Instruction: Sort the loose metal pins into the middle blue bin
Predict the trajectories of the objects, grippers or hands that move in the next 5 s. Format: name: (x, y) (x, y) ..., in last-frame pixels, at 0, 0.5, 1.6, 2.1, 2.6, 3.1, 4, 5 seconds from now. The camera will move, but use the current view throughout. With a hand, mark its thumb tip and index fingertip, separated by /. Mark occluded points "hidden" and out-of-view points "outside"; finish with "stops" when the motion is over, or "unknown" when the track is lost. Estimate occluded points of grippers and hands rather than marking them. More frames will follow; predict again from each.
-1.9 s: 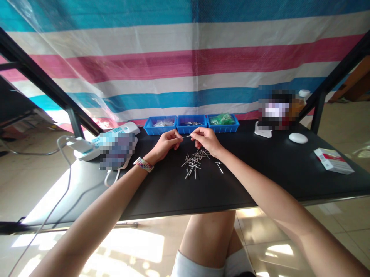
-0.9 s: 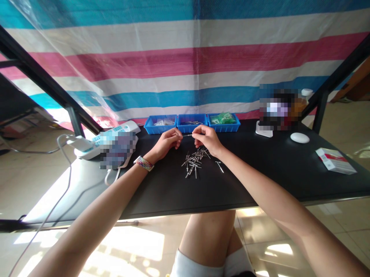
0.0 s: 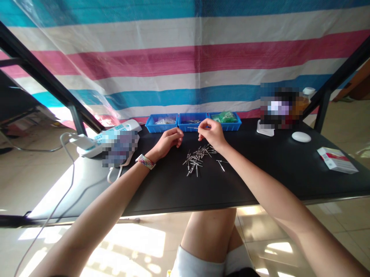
thin metal pin: hidden hidden hidden (185, 140) (189, 134) (190, 133) (189, 134) (207, 114)
right hand: (198, 130)/(201, 129) (198, 120)/(196, 123) (189, 152)/(185, 153) (193, 146)/(186, 144) (191, 134)/(193, 134) (193, 132)/(196, 134) (192, 134)/(196, 134) (206, 116)/(207, 118)

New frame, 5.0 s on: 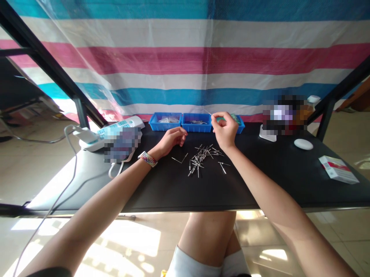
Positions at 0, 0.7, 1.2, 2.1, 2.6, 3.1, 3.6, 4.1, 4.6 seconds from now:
thin metal pin: (176, 160) (176, 160) (182, 150) (191, 133) (193, 134) (193, 134) (192, 134) (194, 135) (199, 127)
right hand: (210, 117)/(210, 119) (178, 161)/(175, 160) (181, 159)/(180, 162) (192, 133)/(191, 133) (195, 133)/(197, 134) (195, 134)/(197, 135) (195, 135)/(196, 134) (196, 136)/(198, 135) (202, 129)/(205, 129)

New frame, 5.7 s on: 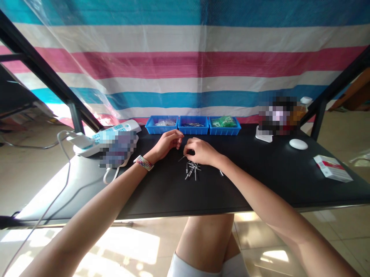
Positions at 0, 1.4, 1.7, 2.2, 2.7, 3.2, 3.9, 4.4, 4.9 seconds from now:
thin metal pin: (182, 158) (190, 139) (189, 139) (189, 139) (198, 122) hidden hidden hidden hidden
thin metal pin: hidden hidden hidden hidden hidden hidden (192, 146) (188, 137) (191, 138)
right hand: (189, 154)/(186, 157) (193, 138)/(196, 138) (192, 140)/(195, 139) (192, 138)/(195, 138) (201, 126)/(202, 127) (195, 143)/(195, 143) (192, 142)/(194, 141) (192, 138)/(194, 136) (194, 137)/(196, 138)

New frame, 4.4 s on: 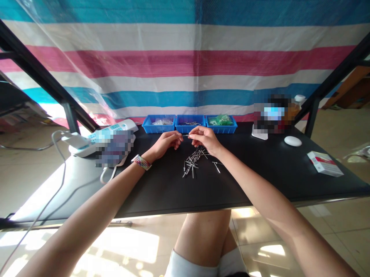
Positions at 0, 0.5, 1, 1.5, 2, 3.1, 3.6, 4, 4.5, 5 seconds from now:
thin metal pin: hidden hidden hidden hidden hidden (196, 148) (189, 140) (186, 137) stops
right hand: (189, 136)/(191, 135) (190, 135)/(193, 136) (190, 137)/(193, 136) (189, 137)/(192, 136) (191, 137)/(194, 135) (200, 145)/(197, 146) (190, 140)/(191, 139) (189, 137)/(191, 137) stops

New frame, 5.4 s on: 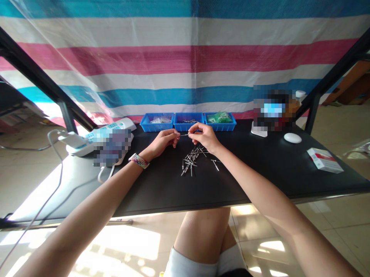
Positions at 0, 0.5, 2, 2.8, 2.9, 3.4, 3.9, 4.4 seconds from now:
thin metal pin: hidden hidden hidden (198, 138) (192, 136) (184, 136) stops
right hand: (188, 135)/(191, 132) (189, 132)/(192, 133) (198, 128)/(197, 128) (203, 139)/(203, 137) (197, 137)/(197, 136) (187, 136)/(190, 135) stops

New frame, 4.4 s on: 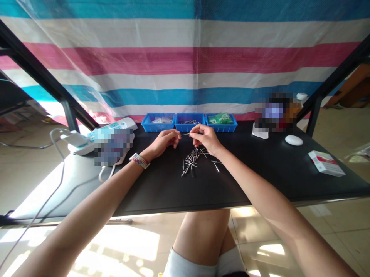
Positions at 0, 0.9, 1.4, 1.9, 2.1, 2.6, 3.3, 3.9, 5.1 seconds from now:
right hand: (189, 134)/(192, 134) (190, 133)/(195, 133) (201, 118)/(199, 120) (200, 147)/(194, 147) (200, 147)/(194, 148) (197, 147)/(194, 149) (192, 142)/(189, 141) (188, 137)/(189, 136) (189, 134)/(193, 136)

